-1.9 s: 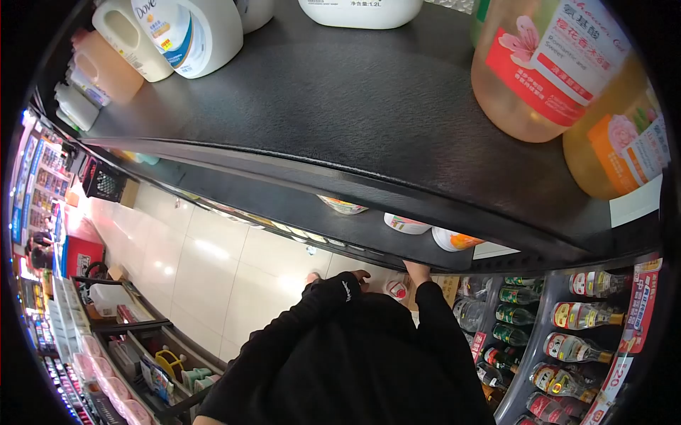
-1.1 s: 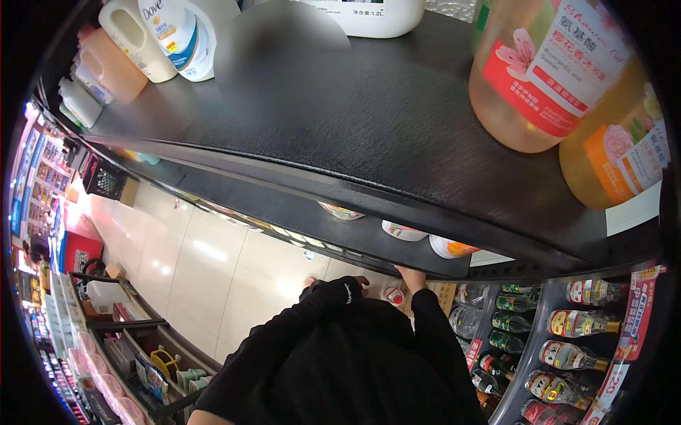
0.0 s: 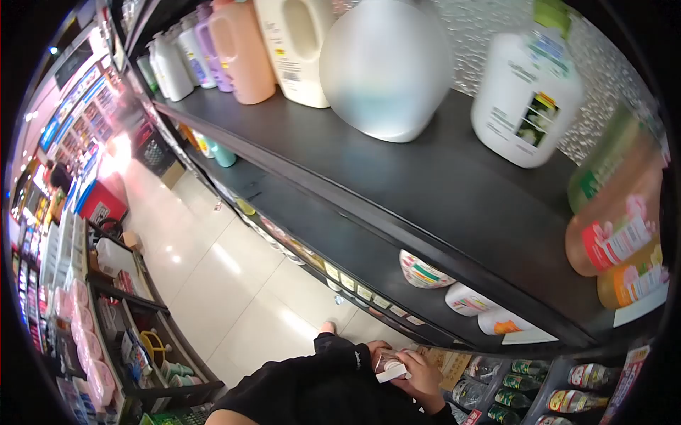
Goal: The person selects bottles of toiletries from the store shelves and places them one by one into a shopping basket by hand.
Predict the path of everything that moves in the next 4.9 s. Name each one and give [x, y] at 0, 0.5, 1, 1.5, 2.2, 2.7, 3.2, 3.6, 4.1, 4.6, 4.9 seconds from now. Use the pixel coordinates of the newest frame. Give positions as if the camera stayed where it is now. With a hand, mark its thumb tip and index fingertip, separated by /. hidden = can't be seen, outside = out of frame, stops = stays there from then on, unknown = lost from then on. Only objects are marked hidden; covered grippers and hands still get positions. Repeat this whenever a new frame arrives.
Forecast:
clear pink pump bottle: [387, 364] [319, 342] [234, 311] [191, 271] [172, 235] [141, 218] [137, 195] [130, 184] [123, 175] [124, 166] [126, 153]
left hand: [386, 359]/[394, 350] [305, 348]/[308, 329] [235, 324]/[229, 308] [198, 271]/[195, 259] [184, 246]/[184, 242] [144, 218]/[142, 215] [141, 199]/[139, 197] [130, 185]/[127, 181] [121, 176]/[121, 173] [123, 165]/[122, 165] [124, 153]/[123, 151]
right hand: [390, 379]/[399, 356] [299, 348]/[302, 324] [192, 305]/[184, 283] [160, 251]/[156, 240] [130, 203]/[131, 196] [117, 195]/[116, 190] [118, 173]/[118, 170] [116, 166]/[115, 163] [112, 159]/[113, 154] [115, 150]/[115, 146] [118, 139]/[118, 137]

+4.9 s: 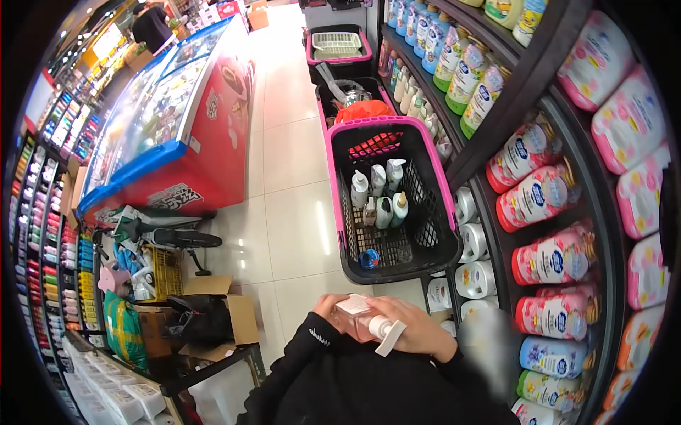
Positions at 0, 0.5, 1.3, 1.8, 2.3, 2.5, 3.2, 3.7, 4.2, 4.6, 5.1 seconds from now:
clear pink pump bottle: [360, 318] [377, 248] [392, 221] [399, 226] [404, 237] stops
left hand: [351, 321]/[346, 299] [367, 259]/[373, 237] [392, 217]/[400, 214] [406, 215]/[411, 214] [405, 231]/[407, 233] [402, 239]/[404, 240] [389, 239]/[394, 237] [337, 246]/[346, 237] [334, 271]/[352, 268] [292, 263]/[310, 262] [286, 341]/[305, 345]
right hand: [376, 338]/[373, 299] [387, 255]/[393, 226] [387, 224]/[405, 213] [392, 234]/[402, 233] [399, 238]/[410, 236] [400, 237]/[411, 234] [386, 244]/[388, 242] [348, 254]/[353, 244] [342, 291]/[357, 285] [278, 273]/[294, 270] [268, 360]/[286, 362]

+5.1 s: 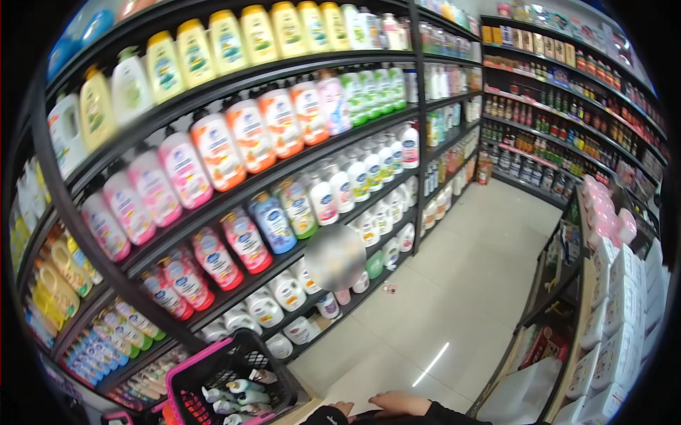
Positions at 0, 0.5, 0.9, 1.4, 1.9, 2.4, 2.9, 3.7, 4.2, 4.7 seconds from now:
left hand: [361, 415]/[358, 402] [442, 384]/[444, 372] [449, 338]/[452, 329] [447, 264]/[443, 261] [474, 235]/[472, 232] [498, 214]/[499, 215] [493, 175]/[492, 174] [499, 156]/[496, 157] [499, 153]/[497, 154] [490, 139]/[488, 141]
right hand: [377, 416]/[372, 404] [467, 378]/[466, 366] [482, 304]/[475, 311] [470, 239]/[468, 242] [499, 217]/[498, 219] [519, 193]/[518, 193] [508, 166]/[508, 166] [513, 152]/[512, 152] [511, 145]/[509, 146] [498, 136]/[497, 136]

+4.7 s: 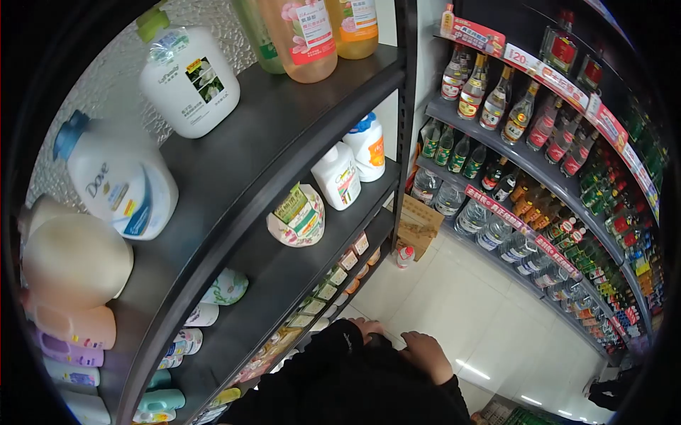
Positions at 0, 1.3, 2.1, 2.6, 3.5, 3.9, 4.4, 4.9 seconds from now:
clear pink pump bottle: hidden hidden [371, 241] [376, 245] [367, 377] outside outside outside
left hand: [369, 342]/[371, 326] [389, 294]/[379, 293] [378, 249]/[362, 247] [374, 246]/[365, 242] [378, 366]/[361, 371] outside outside outside
right hand: [402, 353]/[405, 339] [358, 239]/[352, 232] [369, 241]/[364, 235] [378, 244]/[368, 241] [370, 377]/[352, 376] outside outside outside

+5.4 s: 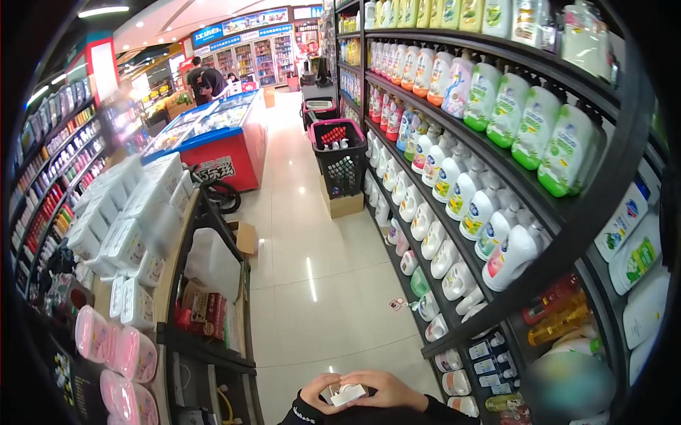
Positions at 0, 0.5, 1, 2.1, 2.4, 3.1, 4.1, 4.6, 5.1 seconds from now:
clear pink pump bottle: [346, 393] [313, 293] [284, 231] [308, 150] [319, 141] [331, 145] [341, 173] stops
left hand: [350, 403]/[341, 380] [317, 292]/[306, 273] [285, 223]/[279, 213] [307, 143]/[308, 138] [318, 134]/[319, 129] [327, 138]/[332, 136] [344, 162]/[345, 164] [345, 163]/[346, 164] [339, 159]/[340, 160]
right hand: [353, 401]/[345, 383] [314, 277]/[307, 264] [284, 210]/[279, 203] [308, 132]/[307, 129] [321, 124]/[318, 121] [329, 132]/[329, 130] [339, 165]/[341, 165] [342, 169]/[345, 168] [336, 156]/[341, 155]

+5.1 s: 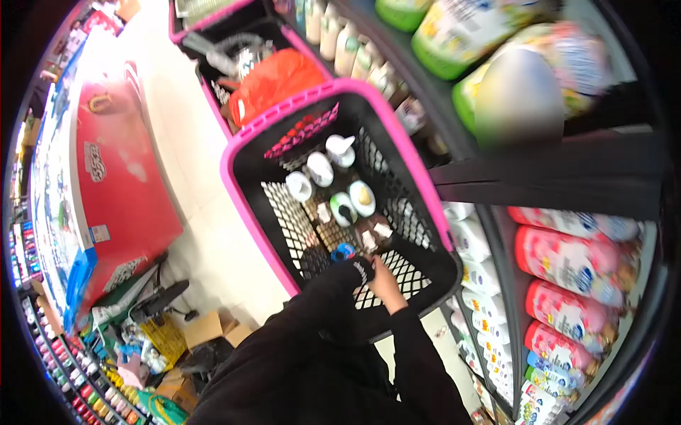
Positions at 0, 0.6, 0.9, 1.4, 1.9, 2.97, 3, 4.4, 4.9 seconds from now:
left hand: [376, 282]/[376, 277] [330, 347]/[334, 324] [348, 354]/[360, 334] [356, 395]/[375, 377] [310, 373]/[332, 357] unknown
right hand: [366, 278]/[374, 257] [376, 383]/[381, 365] [391, 407]/[400, 392] [361, 416]/[375, 403] outside/[346, 423] outside outside outside outside

